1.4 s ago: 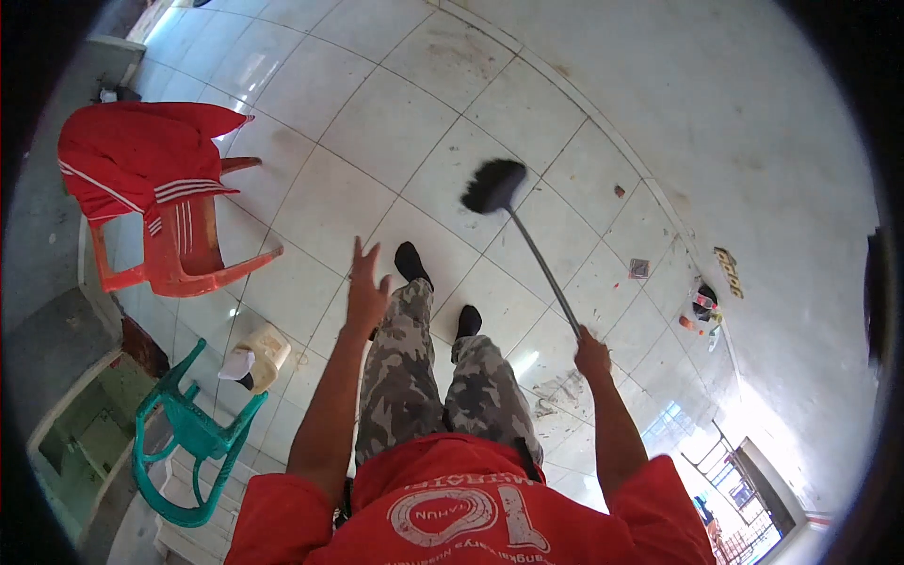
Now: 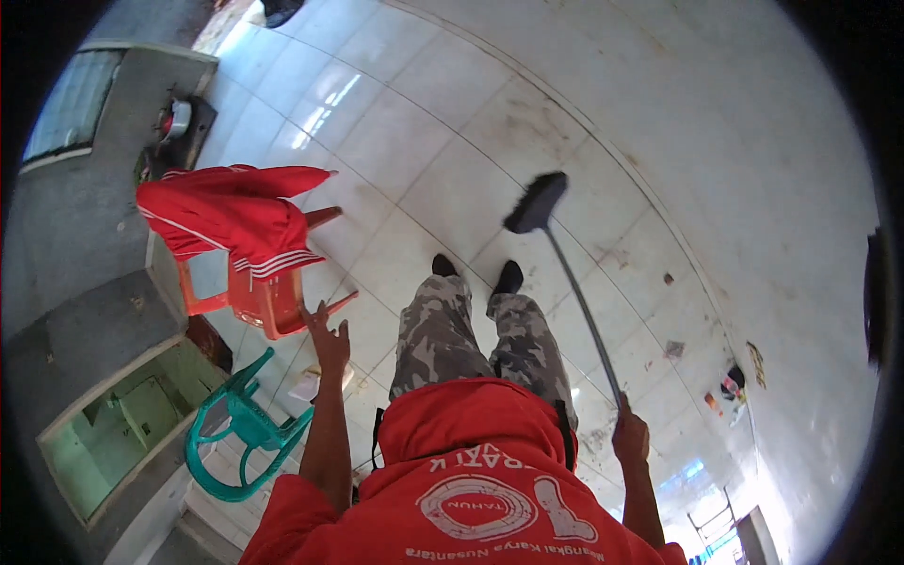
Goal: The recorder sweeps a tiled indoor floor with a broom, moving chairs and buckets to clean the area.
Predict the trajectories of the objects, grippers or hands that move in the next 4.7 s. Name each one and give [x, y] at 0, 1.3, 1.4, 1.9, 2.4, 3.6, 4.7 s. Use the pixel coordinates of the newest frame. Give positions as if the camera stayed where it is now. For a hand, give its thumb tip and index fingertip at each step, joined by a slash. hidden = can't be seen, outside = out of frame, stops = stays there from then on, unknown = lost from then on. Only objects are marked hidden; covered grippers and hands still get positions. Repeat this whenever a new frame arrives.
broom with grey handle and black bristles: [572, 282] [382, 134] [357, 123] [546, 157] [538, 155] [544, 144] [533, 168]
left hand: [340, 324]/[318, 302] [316, 255]/[301, 232] [306, 268]/[293, 249] [320, 206]/[313, 186] [300, 231]/[286, 209] [296, 219]/[293, 194] [520, 250]/[536, 208]
right hand: [618, 413]/[621, 389] [463, 194]/[454, 175] [415, 153]/[408, 142] [574, 242]/[576, 231] [581, 285]/[589, 259] [584, 253]/[585, 229] [557, 262]/[560, 248]

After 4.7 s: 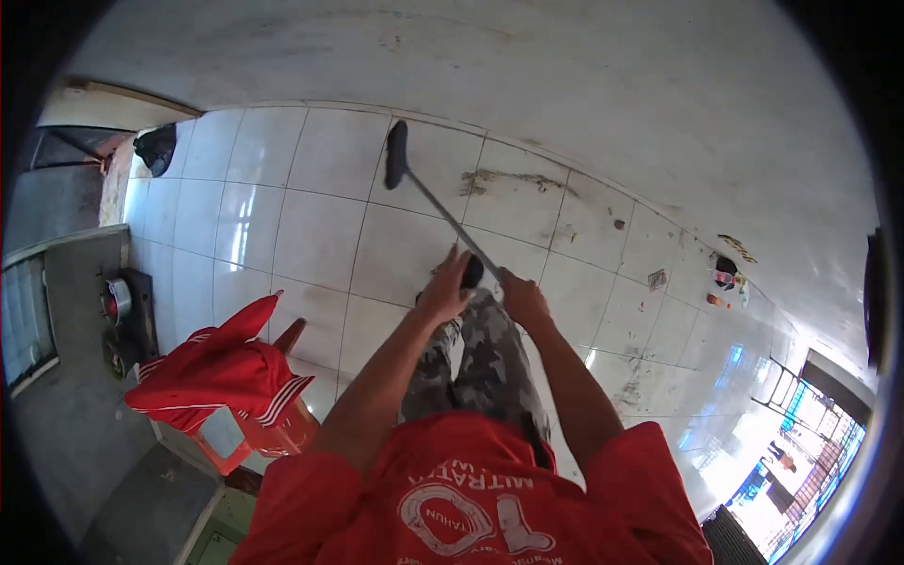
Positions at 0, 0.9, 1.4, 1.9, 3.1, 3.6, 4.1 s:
broom with grey handle and black bristles: [445, 215] [571, 251] [629, 243] [624, 275] [566, 345] [670, 370] [629, 386]
left hand: [471, 295]/[466, 251] [558, 267]/[566, 256] [647, 282]/[649, 272] [632, 337]/[637, 329] [562, 353]/[563, 348] [667, 388]/[666, 384] [620, 394]/[617, 394]
right hand: [508, 288]/[505, 274] [645, 303]/[641, 295] [714, 320]/[706, 317] [667, 393]/[671, 382] [621, 393]/[608, 390] [698, 426]/[691, 427] [662, 427]/[657, 426]

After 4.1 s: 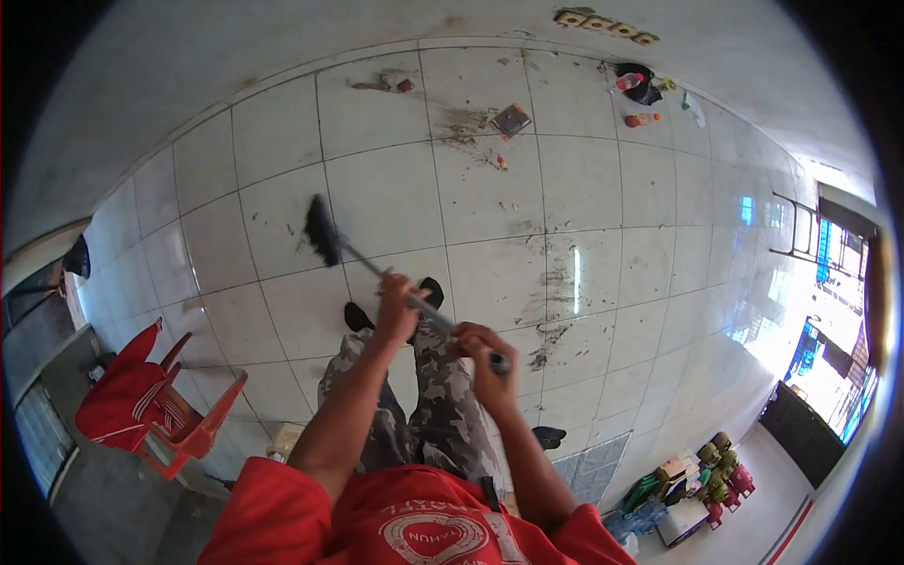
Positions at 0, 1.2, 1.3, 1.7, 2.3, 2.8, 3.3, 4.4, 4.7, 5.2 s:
broom with grey handle and black bristles: [391, 280] [549, 168] [573, 168] [432, 136] [581, 115] [545, 147] [650, 221] [612, 277] [508, 308] [620, 350]
flat square brownish packet: [510, 120] [510, 120] [510, 116] [578, 148] stops
left hand: [428, 295]/[416, 297] [581, 214]/[569, 205] [597, 221]/[587, 208] [459, 175]/[448, 164] [611, 162]/[600, 151] [577, 195]/[568, 186] [630, 257]/[633, 240] [603, 316]/[614, 299] [519, 332]/[522, 316] [613, 363]/[620, 353]
right hand: [476, 341]/[463, 341] [646, 244]/[630, 245] [671, 255]/[654, 258] [562, 192]/[537, 192] [682, 167]/[666, 167] [666, 216]/[650, 216] [723, 303]/[706, 304] [670, 376]/[654, 371] [588, 383]/[575, 380] [658, 418]/[648, 412]

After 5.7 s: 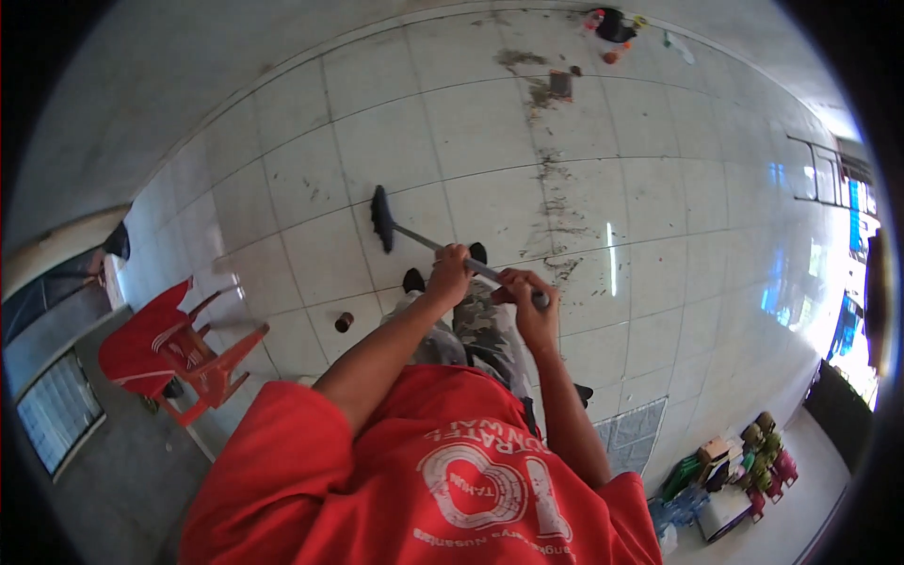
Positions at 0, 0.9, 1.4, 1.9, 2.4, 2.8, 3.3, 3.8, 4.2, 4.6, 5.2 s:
broom with grey handle and black bristles: [441, 250] [324, 255] [416, 159] [371, 132] [294, 105] [232, 118] [295, 62] [443, 21] [378, 45] [492, 28] [519, 33]
left hand: [475, 271]/[468, 261] [364, 253]/[357, 244] [466, 173]/[460, 162] [424, 147]/[415, 141] [356, 118]/[352, 112] [269, 127]/[255, 125] [338, 72]/[331, 71] [498, 53]/[487, 51] [427, 71]/[416, 73] [530, 72]/[519, 68] [535, 98]/[538, 85]
right hand: [522, 280]/[508, 281] [381, 269]/[374, 266] [437, 193]/[437, 194] [439, 108]/[433, 117] [396, 55]/[384, 67] [280, 114]/[275, 106] [338, 49]/[336, 46] [502, 44]/[503, 40] [470, 65]/[462, 55] [561, 67]/[558, 60] [565, 118]/[569, 112]

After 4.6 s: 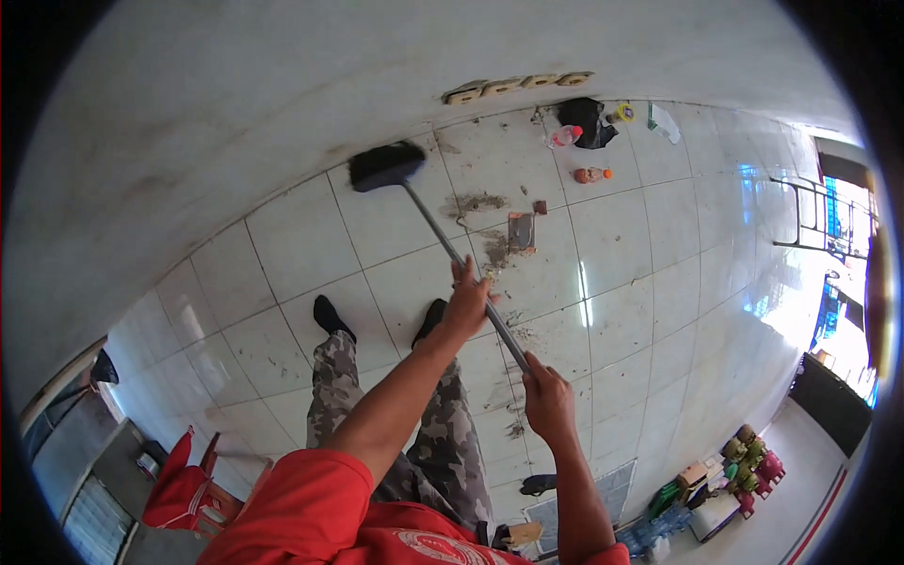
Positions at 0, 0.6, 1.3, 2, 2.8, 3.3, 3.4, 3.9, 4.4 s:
broom with grey handle and black bristles: [449, 250] [482, 287] [547, 343] [563, 355] [366, 275] [443, 276] [389, 282] [462, 242] [499, 220]
left hand: [495, 299]/[483, 290] [497, 375]/[502, 357] [235, 366]/[222, 350] [306, 333]/[296, 304] [412, 332]/[419, 289] [487, 376]/[486, 360] [441, 353]/[431, 330] [498, 287]/[487, 267] [511, 264]/[509, 233]
right hand: [527, 379]/[526, 356] [516, 463]/[525, 434] [555, 434]/[559, 417] [583, 439]/[588, 427] [457, 357]/[451, 337] [503, 451]/[509, 415] [473, 442]/[473, 409] [521, 369]/[524, 350] [512, 362]/[521, 342]

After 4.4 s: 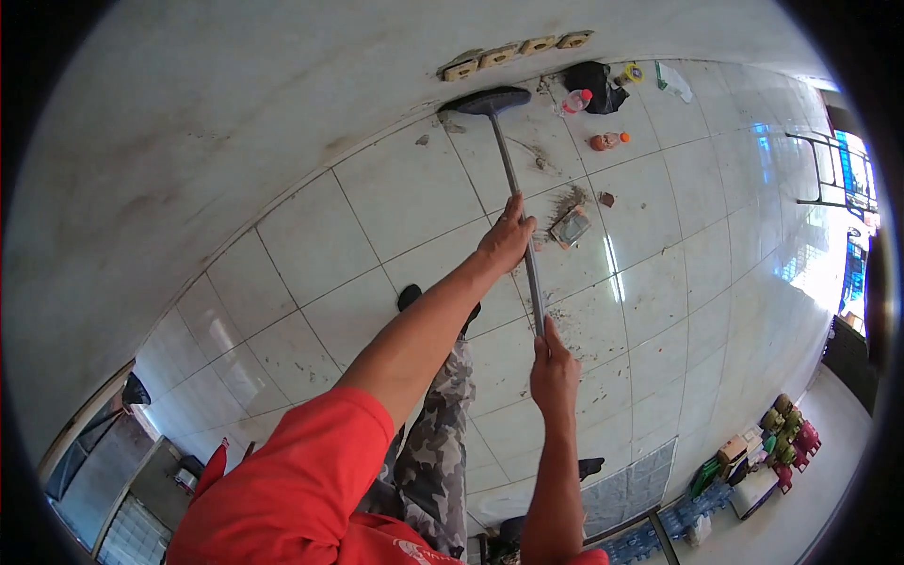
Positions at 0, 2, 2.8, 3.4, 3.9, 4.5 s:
broom with grey handle and black bristles: [516, 198] [604, 306] [430, 435] [574, 324] [410, 397] [588, 260]
flat square brownish packet: [569, 226] [569, 226] [569, 226] [665, 251] [665, 150] [665, 150]
small brown piece of debris: [606, 199] [606, 199] [606, 199] [675, 292] hidden hidden
left hand: [535, 244]/[529, 211] [611, 352]/[605, 334] [404, 487]/[404, 478] [535, 335]/[546, 332] [365, 449]/[368, 445] [548, 271]/[559, 268]
right hand: [544, 350]/[552, 326] [619, 444]/[627, 423] [355, 558]/[371, 547] [491, 386]/[507, 380] [323, 498]/[338, 491] [507, 307]/[519, 305]

